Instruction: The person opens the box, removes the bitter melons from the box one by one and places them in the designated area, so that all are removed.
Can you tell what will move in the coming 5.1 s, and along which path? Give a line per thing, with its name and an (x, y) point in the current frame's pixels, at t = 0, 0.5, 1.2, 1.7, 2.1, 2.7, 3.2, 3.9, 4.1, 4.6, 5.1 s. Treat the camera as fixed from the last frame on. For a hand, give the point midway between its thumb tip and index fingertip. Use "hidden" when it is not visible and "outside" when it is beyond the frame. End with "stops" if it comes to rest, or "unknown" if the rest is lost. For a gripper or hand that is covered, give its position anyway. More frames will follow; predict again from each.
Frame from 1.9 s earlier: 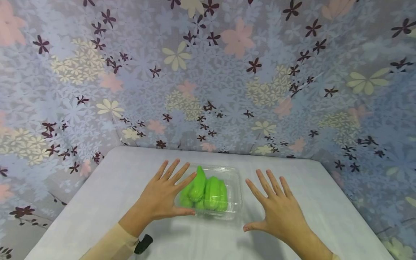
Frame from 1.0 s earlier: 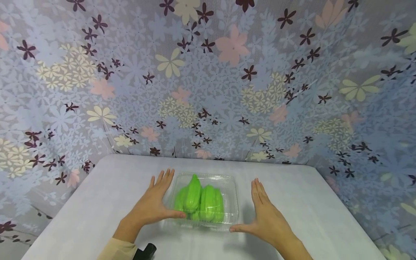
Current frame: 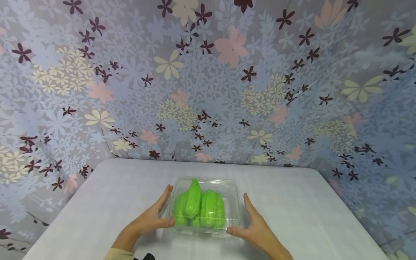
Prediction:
left hand: (180, 200) (182, 206) (185, 204) (185, 205) (184, 205) (180, 202) (178, 212) (180, 206) stops
right hand: (241, 208) (239, 211) (238, 210) (238, 210) (237, 210) (238, 210) (236, 218) (236, 219) (236, 218) (235, 210) (223, 202)

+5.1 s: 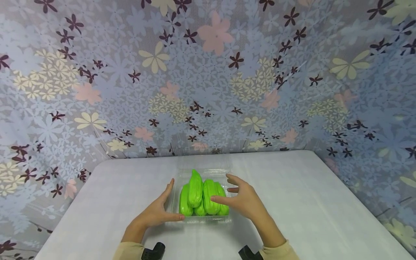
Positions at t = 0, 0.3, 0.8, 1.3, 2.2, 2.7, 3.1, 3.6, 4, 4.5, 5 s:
green bitter melon: (211, 196) (211, 196) (211, 196) (209, 196) (210, 196) (213, 193) (217, 189) (226, 182) (235, 179) (243, 177) (251, 177)
right hand: (224, 183) (220, 186) (215, 190) (213, 191) (214, 191) (217, 190) (221, 185) (231, 179) (240, 175) (248, 174) (255, 174)

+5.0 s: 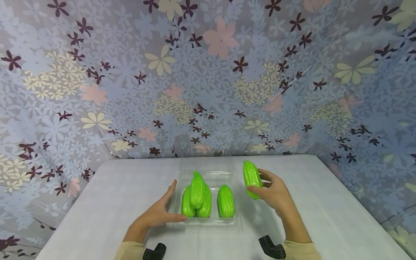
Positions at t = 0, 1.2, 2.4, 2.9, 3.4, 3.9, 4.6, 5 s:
green bitter melon: (253, 180) (271, 183) (287, 188) (292, 190) (295, 190) (295, 192) (292, 194) (293, 196)
right hand: (257, 177) (276, 179) (294, 183) (299, 185) (303, 188) (303, 190) (301, 188) (303, 184)

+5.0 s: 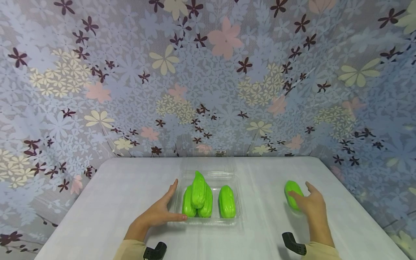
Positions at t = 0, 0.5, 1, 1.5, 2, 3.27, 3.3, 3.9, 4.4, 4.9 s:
right hand: (305, 186) (307, 177) (300, 172) (287, 171) (278, 172) (251, 182) (250, 182) (244, 184) (238, 187) (231, 192)

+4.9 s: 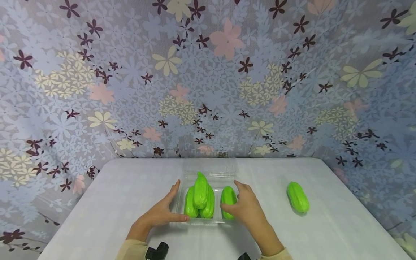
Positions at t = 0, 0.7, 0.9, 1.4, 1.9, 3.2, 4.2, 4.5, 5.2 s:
green bitter melon: (228, 203) (226, 201) (225, 201) (220, 202) (221, 201) (227, 192) (251, 185) (260, 185) (271, 188)
right hand: (233, 192) (229, 196) (228, 196) (223, 208) (224, 206) (233, 191) (256, 182) (265, 182) (276, 186)

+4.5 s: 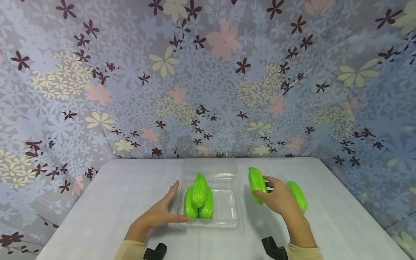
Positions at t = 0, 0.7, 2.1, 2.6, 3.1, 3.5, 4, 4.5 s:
green bitter melon: (257, 185) (269, 188) (280, 197) (279, 194) (278, 192) (280, 191) stops
right hand: (263, 182) (274, 186) (287, 196) (286, 194) (282, 192) (283, 188) (278, 172) (264, 172)

